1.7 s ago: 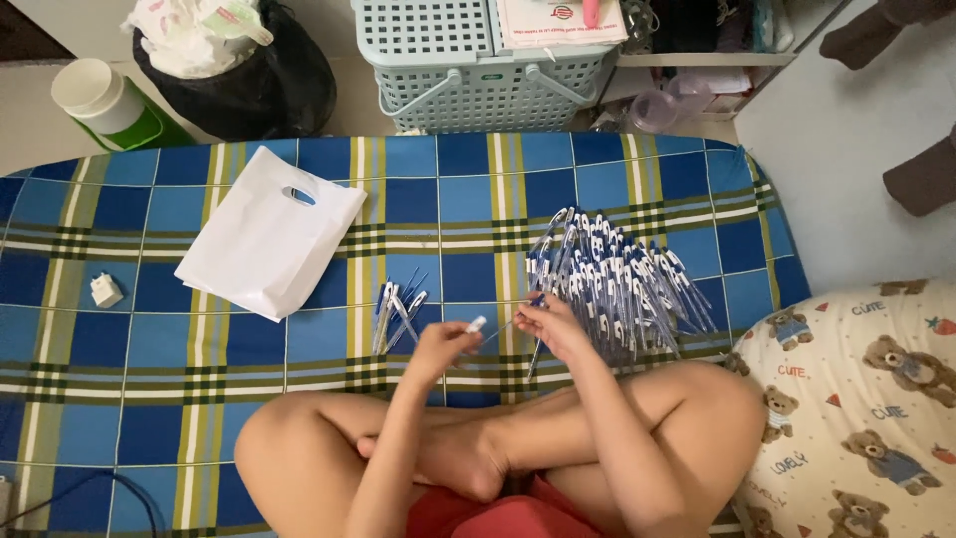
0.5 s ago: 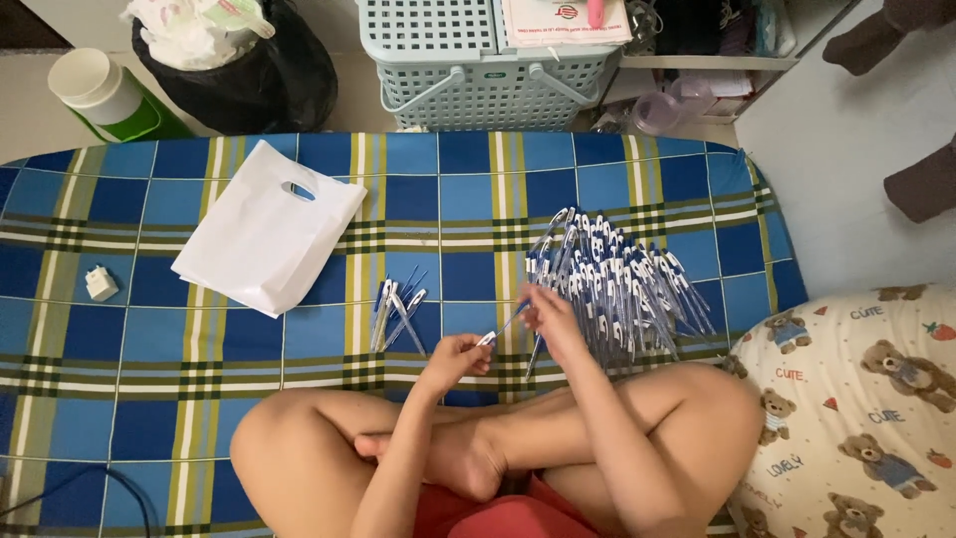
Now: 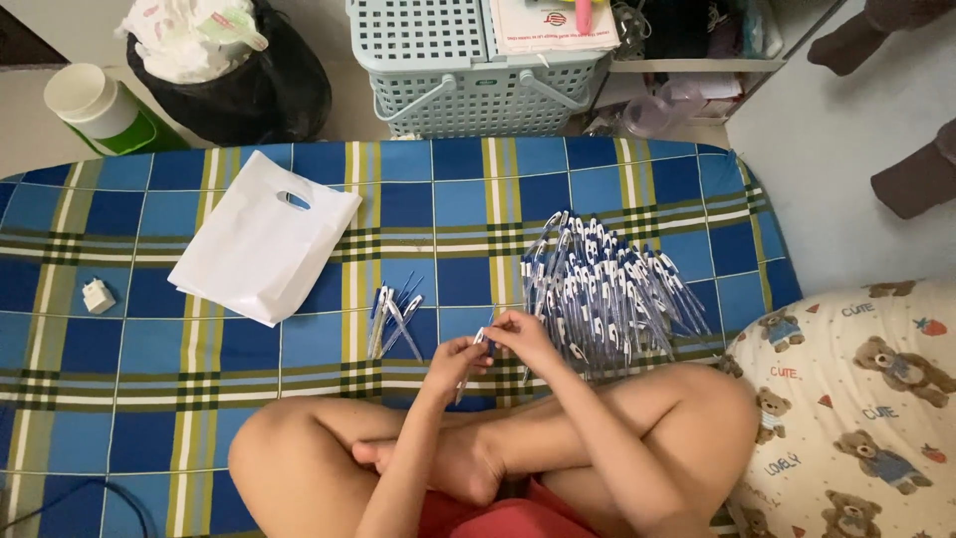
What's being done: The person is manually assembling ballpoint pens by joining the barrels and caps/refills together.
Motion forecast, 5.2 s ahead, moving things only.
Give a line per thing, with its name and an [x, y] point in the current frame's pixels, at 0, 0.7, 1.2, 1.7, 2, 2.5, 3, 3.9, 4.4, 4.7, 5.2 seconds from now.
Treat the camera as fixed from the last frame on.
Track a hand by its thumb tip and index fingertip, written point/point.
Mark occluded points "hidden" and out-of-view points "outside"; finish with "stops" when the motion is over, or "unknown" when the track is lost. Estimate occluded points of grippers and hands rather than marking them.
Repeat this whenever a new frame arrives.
clear pen with white clip: [472, 356] [381, 314] hidden hidden hidden hidden hidden hidden hidden hidden hidden
clear pen with white clip: hidden [553, 302] [553, 305] [471, 307] [464, 334] [483, 343] [462, 326] [419, 310] [464, 335] [479, 340] [380, 313]
blue pen refill with tip: hidden hidden hidden hidden hidden [512, 311] [491, 336] [487, 323] [495, 320] [496, 326] hidden
left hand: [489, 342]/[490, 342] [383, 317]/[384, 312] [401, 315]/[384, 303] [468, 314]/[456, 300] [469, 328]/[471, 316] [482, 343]/[499, 344] [468, 331]/[466, 328] [421, 318]/[426, 307] [470, 343]/[472, 340] [484, 345]/[488, 341] [381, 320]/[372, 313]
right hand: [483, 331]/[488, 326] [545, 290]/[558, 298] [551, 294]/[553, 302] [490, 345]/[492, 340] [478, 332]/[478, 329] [518, 294]/[520, 295] [487, 325]/[487, 319] [496, 323]/[494, 320] [490, 327]/[494, 309] [496, 323]/[495, 312] [524, 337]/[541, 360]

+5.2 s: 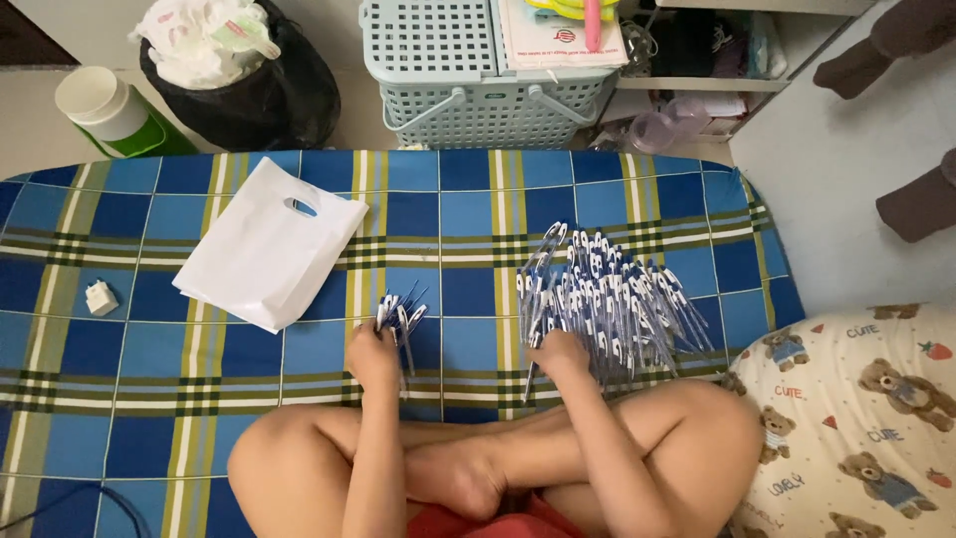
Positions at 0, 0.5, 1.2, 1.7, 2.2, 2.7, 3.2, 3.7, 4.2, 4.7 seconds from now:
clear pen with white clip: [533, 356] [496, 343] [486, 348] [471, 335] [459, 328] [467, 342] [466, 335] [426, 313] [369, 320] hidden
blue pen refill with tip: hidden hidden [537, 309] [519, 318] [523, 316] [538, 315] [491, 322] [451, 301] hidden hidden
clear pen with white clip: hidden hidden hidden hidden hidden hidden hidden hidden [548, 339] [487, 345]
left hand: [384, 327]/[375, 320] [491, 352]/[482, 329] [484, 354]/[486, 345] [467, 345]/[473, 334] [464, 340]/[464, 332] [477, 351]/[477, 356] [473, 339]/[475, 341] [433, 319]/[434, 320] [377, 318]/[362, 309] [491, 348]/[489, 329]
right hand: [526, 347]/[543, 371] [497, 342]/[502, 350] [556, 288]/[547, 293] [540, 295]/[528, 308] [546, 290]/[533, 305] [551, 287]/[541, 305] [490, 326]/[488, 333] [527, 316]/[538, 318] [534, 335]/[547, 339] [490, 330]/[493, 338]

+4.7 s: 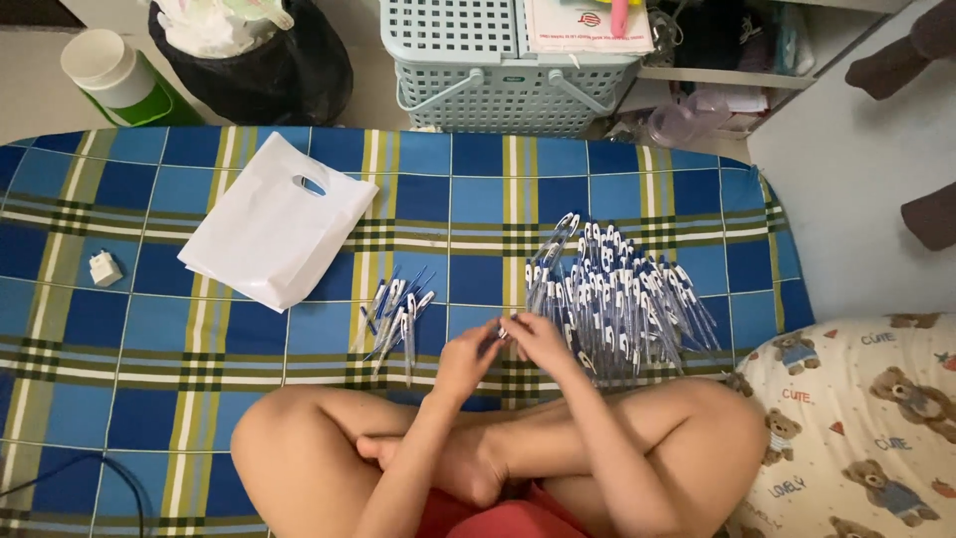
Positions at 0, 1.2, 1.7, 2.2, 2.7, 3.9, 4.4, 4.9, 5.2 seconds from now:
clear pen with white clip: [497, 338] [471, 311] [445, 311] [462, 326] [480, 340] hidden hidden hidden hidden
clear pen with white clip: hidden hidden hidden hidden hidden [496, 329] [488, 342] [480, 340] [476, 315]
blue pen refill with tip: hidden hidden hidden hidden hidden hidden hidden [526, 321] [502, 329]
left hand: [502, 341]/[501, 322] [477, 313]/[480, 316] [444, 316]/[454, 311] [465, 332]/[467, 326] [486, 344]/[485, 346] [475, 324]/[468, 310] [499, 339]/[497, 334] [489, 340]/[491, 335] [477, 319]/[481, 321]
right hand: [501, 323]/[503, 330] [501, 318]/[495, 315] [509, 315]/[503, 314] [507, 321]/[503, 320] [491, 329]/[495, 310] [496, 333]/[498, 327] [498, 323]/[498, 324] [532, 299]/[527, 306] [505, 316]/[499, 317]

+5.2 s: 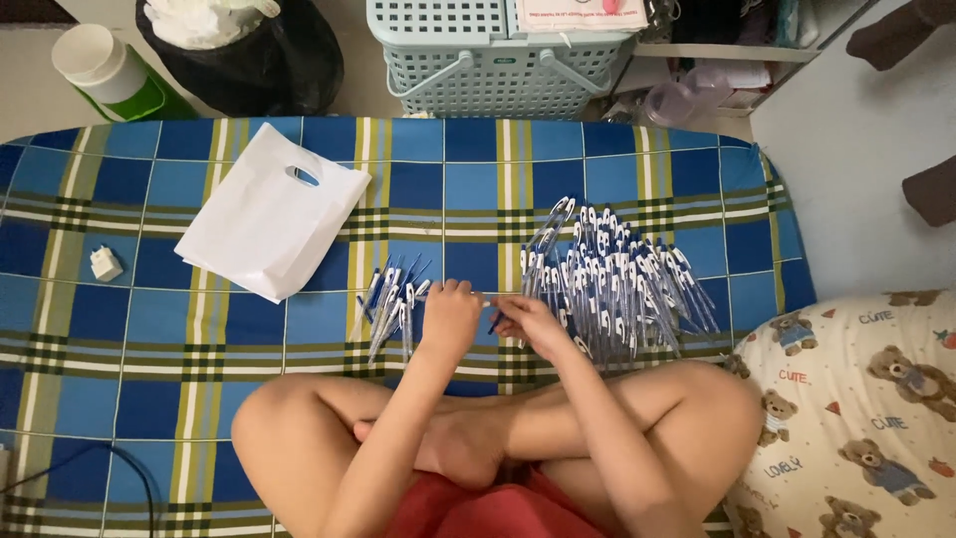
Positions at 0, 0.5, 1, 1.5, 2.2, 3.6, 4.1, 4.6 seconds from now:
clear pen with white clip: [469, 300] [454, 301] [466, 310] [474, 327] [373, 291] hidden hidden hidden
clear pen with white clip: hidden hidden hidden hidden hidden [533, 303] [526, 288] [462, 319]
left hand: [470, 304]/[474, 306] [450, 303]/[460, 303] [468, 320]/[469, 312] [492, 331]/[493, 330] [384, 299]/[381, 293] [402, 302]/[381, 281] [430, 309]/[426, 291] [473, 323]/[473, 321]
right hand: [498, 301]/[493, 302] [503, 295]/[497, 298] [498, 301]/[494, 303] [495, 300]/[501, 289] [513, 321]/[527, 331] [532, 296]/[540, 317] [515, 303]/[521, 304] [487, 305]/[483, 301]

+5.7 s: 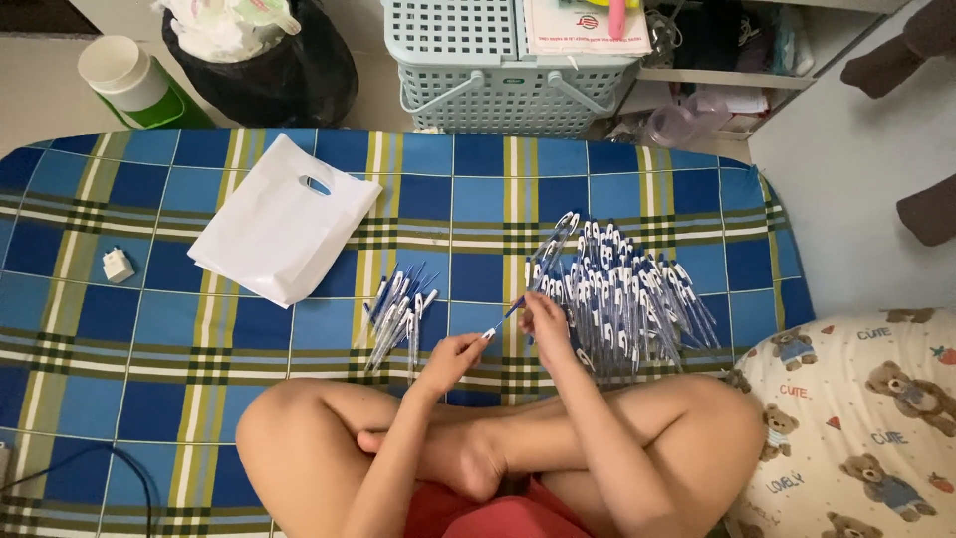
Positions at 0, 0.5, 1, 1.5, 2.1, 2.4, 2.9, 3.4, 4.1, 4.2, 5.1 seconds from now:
clear pen with white clip: [482, 339] [474, 342] [468, 329] [445, 333] [470, 343] [473, 345] [462, 330] [511, 336] [427, 310] [401, 306] hidden
blue pen refill with tip: [514, 308] [526, 305] [501, 321] [508, 317] [499, 326] [490, 325] [477, 305] hidden hidden hidden hidden
clear pen with white clip: hidden hidden hidden hidden hidden hidden hidden hidden [542, 304] [541, 313] [500, 339]
left hand: [485, 338]/[491, 344] [476, 345]/[490, 332] [476, 335]/[485, 327] [456, 342]/[467, 333] [481, 349]/[486, 344] [489, 340]/[491, 337] [470, 333]/[466, 323] [508, 346]/[508, 338] [443, 321]/[437, 333] [407, 313]/[404, 307] [503, 348]/[505, 339]
right hand: [527, 293]/[521, 296] [547, 286]/[541, 291] [499, 305]/[498, 312] [517, 297]/[514, 305] [497, 309]/[499, 316] [488, 323]/[489, 327] [530, 284]/[538, 296] [535, 288]/[536, 301] [536, 315]/[540, 323] [535, 320]/[540, 328] [509, 319]/[508, 319]

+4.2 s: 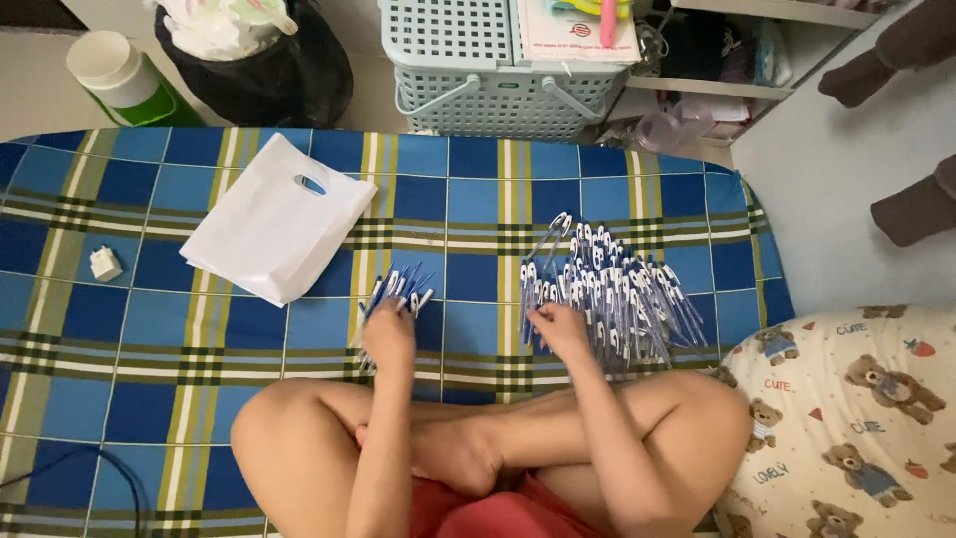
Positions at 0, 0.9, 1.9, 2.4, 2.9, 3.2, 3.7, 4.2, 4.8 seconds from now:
clear pen with white clip: [535, 309] [495, 335] [482, 341] [460, 320] [477, 333] [472, 334] [441, 312] [375, 302] hidden
blue pen refill with tip: hidden hidden [511, 330] [514, 325] [496, 329] [482, 321] [456, 290] hidden hidden
clear pen with white clip: hidden hidden hidden hidden hidden hidden hidden [534, 310] [468, 331]
left hand: [403, 310]/[400, 304] [498, 344]/[500, 336] [488, 342]/[488, 339] [463, 337]/[461, 341] [483, 345]/[485, 350] [486, 344]/[483, 348] [449, 322]/[452, 328] [386, 310]/[376, 300] [478, 324]/[481, 325]
right hand: [529, 316]/[534, 324] [504, 315]/[503, 316] [508, 310]/[506, 322] [520, 307]/[512, 314] [500, 322]/[494, 313] [482, 332]/[485, 320] [509, 310]/[513, 311] [525, 323]/[535, 327] [480, 338]/[483, 337]

